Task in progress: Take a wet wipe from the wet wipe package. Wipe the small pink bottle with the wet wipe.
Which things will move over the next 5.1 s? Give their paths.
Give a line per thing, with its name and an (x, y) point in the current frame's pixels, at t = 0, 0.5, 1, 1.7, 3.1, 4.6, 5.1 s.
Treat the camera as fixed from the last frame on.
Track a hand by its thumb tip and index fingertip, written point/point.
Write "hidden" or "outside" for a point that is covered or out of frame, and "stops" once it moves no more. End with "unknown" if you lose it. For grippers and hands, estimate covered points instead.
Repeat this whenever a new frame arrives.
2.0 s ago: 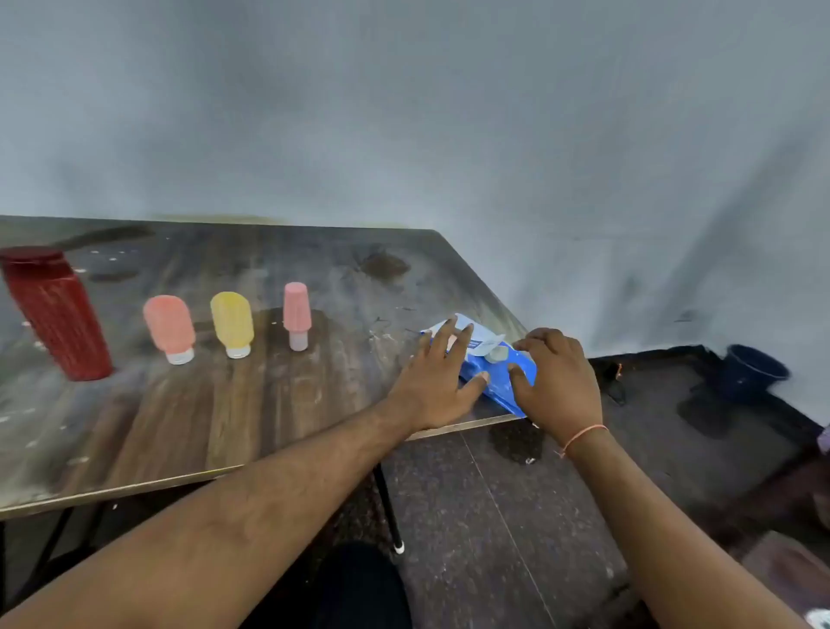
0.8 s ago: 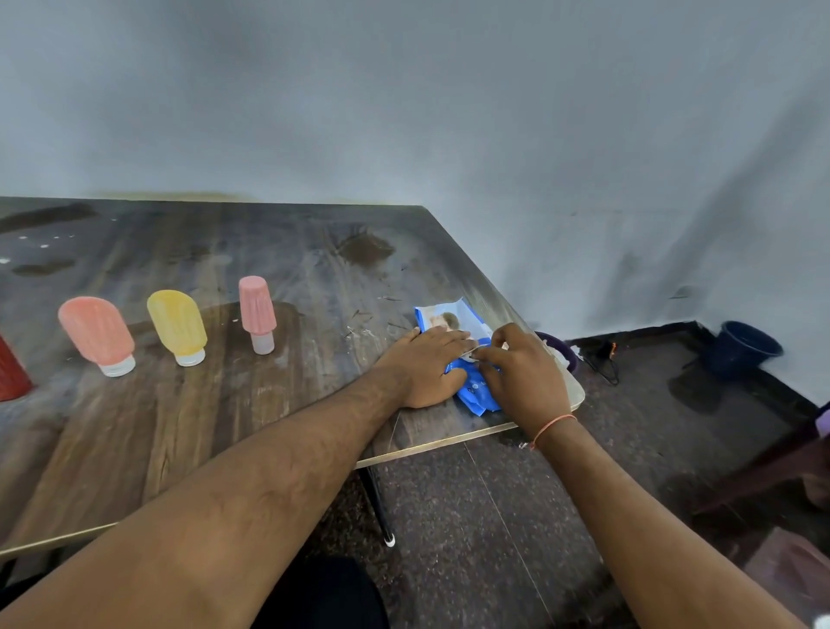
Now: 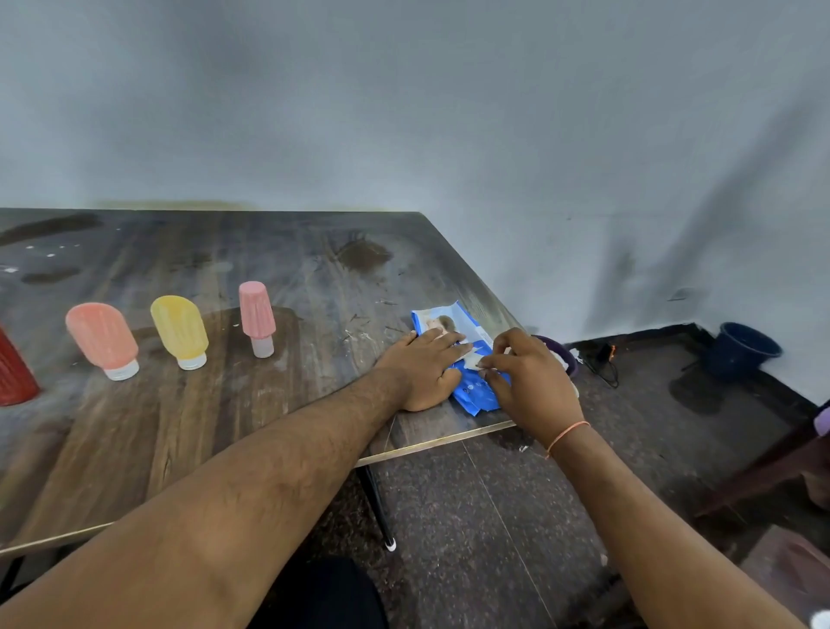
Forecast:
white wet wipe: (473, 361) (525, 366) (477, 382) (215, 416) (277, 366) (178, 395) (175, 407)
small pink bottle: (257, 318) (257, 318) (257, 318) (257, 318) (257, 318) (135, 369) (140, 367)
left hand: (456, 367)/(467, 339) (452, 356)/(456, 321) (375, 343)/(385, 323) (227, 447)/(229, 417) (233, 373)/(225, 351) (155, 416)/(156, 384) (160, 417)/(162, 384)
right hand: (488, 375)/(484, 368) (536, 368)/(532, 361) (493, 360)/(489, 361) (214, 391)/(216, 377) (278, 368)/(277, 355) (176, 397)/(175, 384) (173, 404)/(166, 391)

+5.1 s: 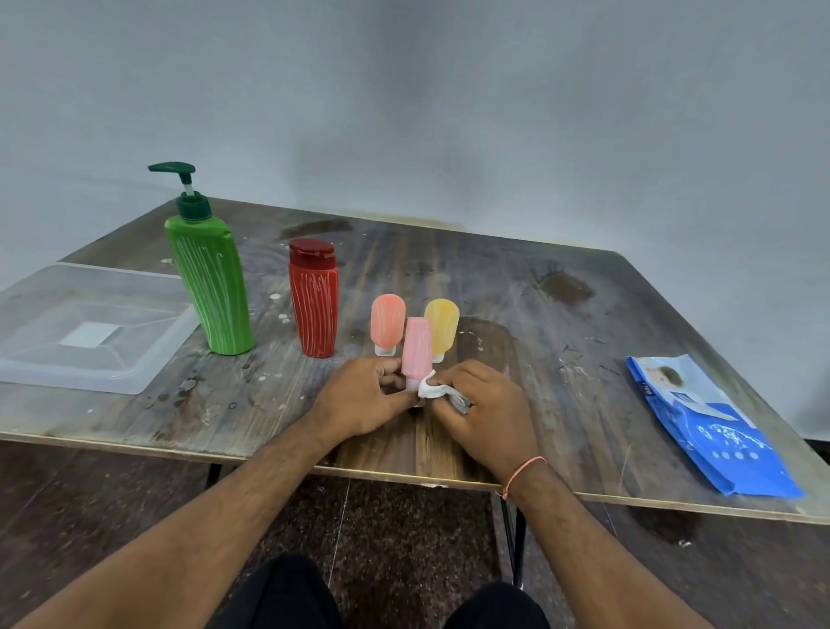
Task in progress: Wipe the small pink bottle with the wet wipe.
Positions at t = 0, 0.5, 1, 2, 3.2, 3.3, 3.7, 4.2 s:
white wet wipe: (442, 393) (445, 383) (436, 386) (438, 389) (435, 388) (437, 384) (430, 381) (426, 386)
left hand: (424, 398)/(424, 370) (427, 396)/(425, 374) (430, 399)/(428, 375) (435, 394)/(427, 385) (433, 397)/(425, 391) (432, 396)/(423, 393) (432, 396)/(421, 393) (433, 394)/(425, 387)

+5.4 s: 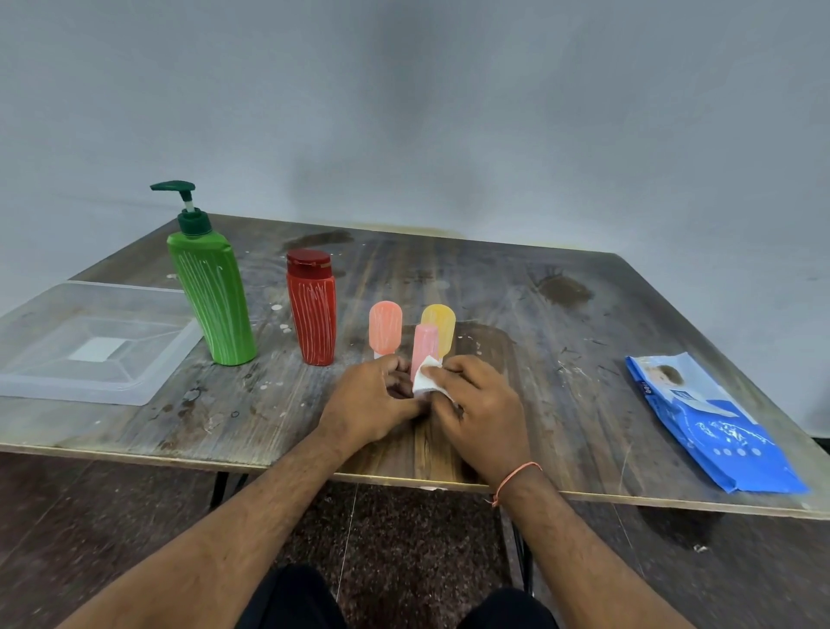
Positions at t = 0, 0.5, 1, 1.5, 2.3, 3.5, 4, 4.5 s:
white wet wipe: (428, 379) (441, 376) (439, 380) (444, 369) (444, 370) (447, 359) (448, 366) (440, 362)
right hand: (441, 387)/(434, 369) (450, 383)/(444, 368) (446, 384)/(440, 371) (454, 378)/(448, 360) (454, 379)/(447, 363) (461, 376)/(453, 355) stops

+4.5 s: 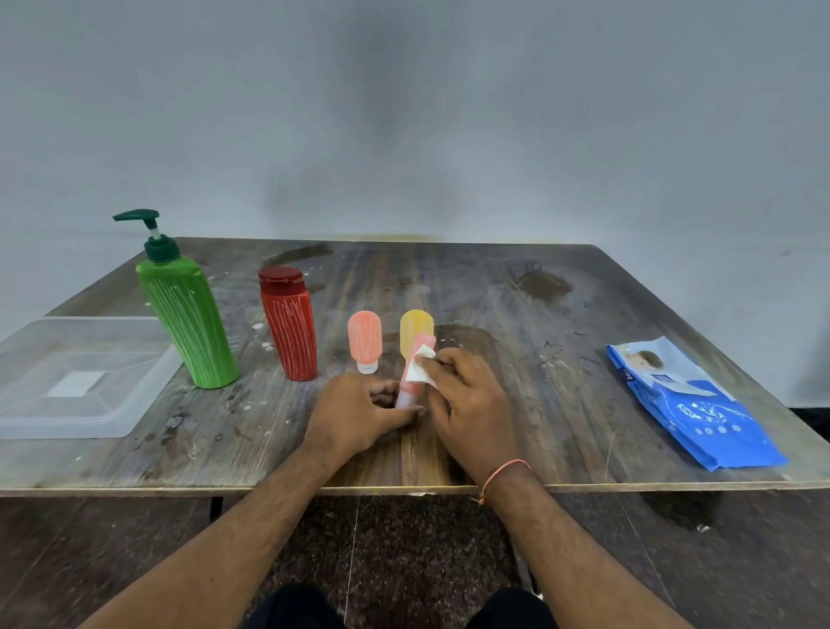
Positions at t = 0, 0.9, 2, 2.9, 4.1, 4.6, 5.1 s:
white wet wipe: (420, 367) (431, 355) (434, 357) (429, 373) (452, 368) (443, 373) (424, 376)
small pink bottle: (415, 371) (416, 371) (414, 369) (414, 367) (389, 345) (403, 351) (405, 361)
left hand: (422, 411)/(415, 386) (424, 412)/(413, 386) (419, 409)/(416, 391) (414, 402)/(415, 402) (385, 375)/(393, 385) (402, 380)/(402, 371) (415, 403)/(417, 385)
right hand: (436, 382)/(427, 360) (450, 379)/(438, 352) (455, 376)/(441, 348) (440, 380)/(434, 367) (453, 372)/(447, 358) (441, 374)/(439, 357) (426, 385)/(419, 366)

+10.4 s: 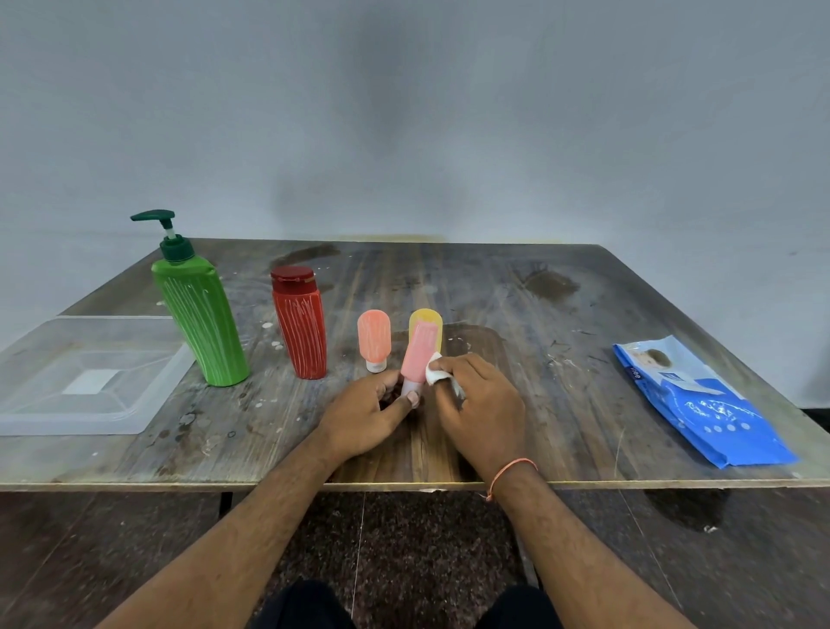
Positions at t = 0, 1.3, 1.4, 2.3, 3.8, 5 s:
white wet wipe: (438, 372) (444, 375) (447, 372) (451, 360) (452, 364) (452, 370)
small pink bottle: (419, 359) (425, 363) (425, 364) (430, 367) stops
left hand: (416, 392)/(420, 393) (414, 394)/(418, 401) (416, 394)/(420, 400) (422, 399)/(426, 393) (419, 399)/(420, 386) (417, 400)/(414, 367)

